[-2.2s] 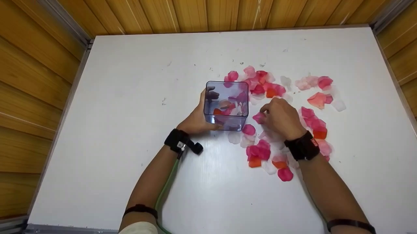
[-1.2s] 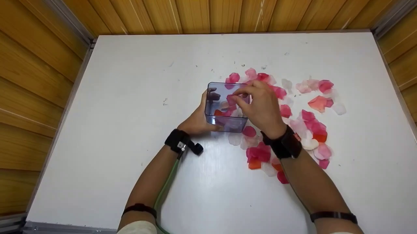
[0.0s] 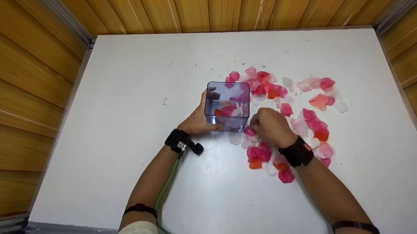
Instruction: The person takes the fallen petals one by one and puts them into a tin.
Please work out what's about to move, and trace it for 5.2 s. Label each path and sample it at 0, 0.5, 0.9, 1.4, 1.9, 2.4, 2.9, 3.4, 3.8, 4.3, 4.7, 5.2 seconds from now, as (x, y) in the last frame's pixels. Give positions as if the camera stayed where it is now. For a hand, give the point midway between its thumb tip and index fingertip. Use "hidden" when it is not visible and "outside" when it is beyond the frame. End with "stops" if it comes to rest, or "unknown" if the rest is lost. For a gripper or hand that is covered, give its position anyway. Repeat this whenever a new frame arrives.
round magenta petal: (250, 131) (264, 105) (230, 103) (228, 110) hidden hidden hidden hidden hidden hidden hidden hidden
white petal: (235, 138) (235, 138) (235, 138) (235, 138) (235, 138) (230, 138) (231, 129) (223, 104) hidden hidden hidden hidden
pale pink petal: (248, 142) (248, 142) (248, 142) (248, 142) (248, 142) (248, 142) (248, 142) (248, 142) (248, 142) (246, 140) (253, 126) (257, 111)
rose pink petal: (264, 147) (264, 147) (264, 147) (264, 147) (264, 147) (264, 147) (264, 147) (264, 147) (264, 147) (263, 144) (262, 142) (254, 141)
right hand: (254, 130) (271, 104) (240, 102) (244, 101) (247, 132) (236, 144) (238, 135) (230, 104) (248, 104) (256, 140) (263, 124) (271, 106)

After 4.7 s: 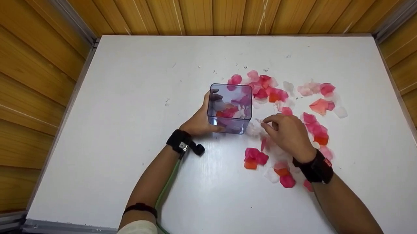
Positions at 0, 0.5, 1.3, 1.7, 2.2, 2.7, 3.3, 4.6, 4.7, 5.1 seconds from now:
pale pink petal: (254, 128) (259, 113) (231, 107) (231, 107) (231, 107) (231, 107) hidden hidden hidden hidden
rose pink petal: (263, 144) (256, 143) (256, 143) (256, 143) (253, 143) (260, 122) (225, 104) hidden hidden hidden
deep pink petal: (262, 158) (262, 158) (262, 158) (262, 158) (262, 158) (262, 158) (262, 158) (261, 149) (265, 145) (262, 139)
orange petal: (250, 164) (250, 164) (250, 164) (250, 164) (250, 164) (250, 164) (250, 164) (257, 160) stops
right hand: (264, 127) (273, 109) (249, 100) (261, 140) (258, 145) (265, 121) (233, 100) (268, 154) (269, 150) (266, 143)

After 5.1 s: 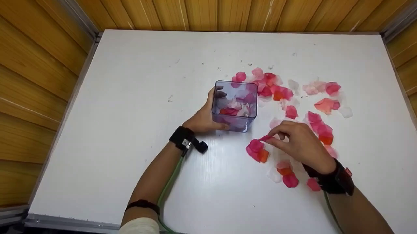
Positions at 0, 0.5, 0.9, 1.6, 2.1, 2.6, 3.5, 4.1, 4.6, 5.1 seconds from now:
deep pink petal: (266, 138) (236, 99) (228, 111) hidden hidden hidden hidden hidden hidden hidden
magenta petal: (256, 146) (256, 146) (256, 146) (256, 146) (257, 135) (241, 98) (233, 109) stops
bright pink petal: (251, 151) (251, 151) (251, 151) (251, 151) (253, 144) (254, 144) (252, 143) (254, 134) (251, 142) (249, 141)
orange petal: (263, 156) (263, 156) (263, 156) (263, 156) (248, 153) stops
right hand: (270, 142) (243, 102) (236, 106) (261, 148) (260, 137) (249, 101) (256, 144) (258, 134) (254, 137) (252, 142)

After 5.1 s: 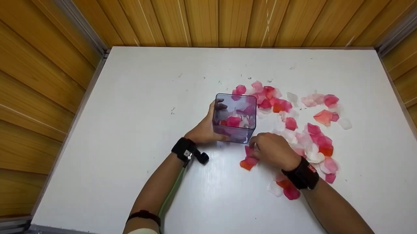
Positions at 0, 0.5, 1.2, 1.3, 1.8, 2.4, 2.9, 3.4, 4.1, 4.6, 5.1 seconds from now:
bright pink petal: (250, 153) (249, 156) (236, 122) (235, 117) (233, 121) hidden hidden hidden hidden hidden hidden
orange petal: (246, 164) (246, 164) (246, 164) (246, 164) (246, 164) (244, 167) (244, 133) (230, 112) stops
pale pink petal: (275, 136) (275, 136) (275, 136) (275, 136) (275, 136) (275, 136) (275, 136) (275, 136) (275, 136) (274, 135) (275, 122)
right hand: (252, 154) (253, 154) (247, 118) (244, 115) (245, 122) (250, 171) (249, 138) (239, 117) (280, 140) (279, 141) (278, 126)

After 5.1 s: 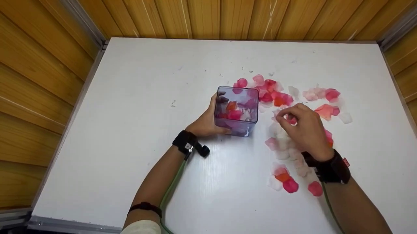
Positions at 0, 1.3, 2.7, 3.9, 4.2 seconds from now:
pale pink petal: (277, 115) (223, 112) stops
white petal: (274, 130) (276, 130) (238, 107) stops
light pink petal: hidden hidden hidden (286, 114) (280, 102)
right hand: (280, 120) (278, 131) (262, 107) (292, 119) (282, 106)

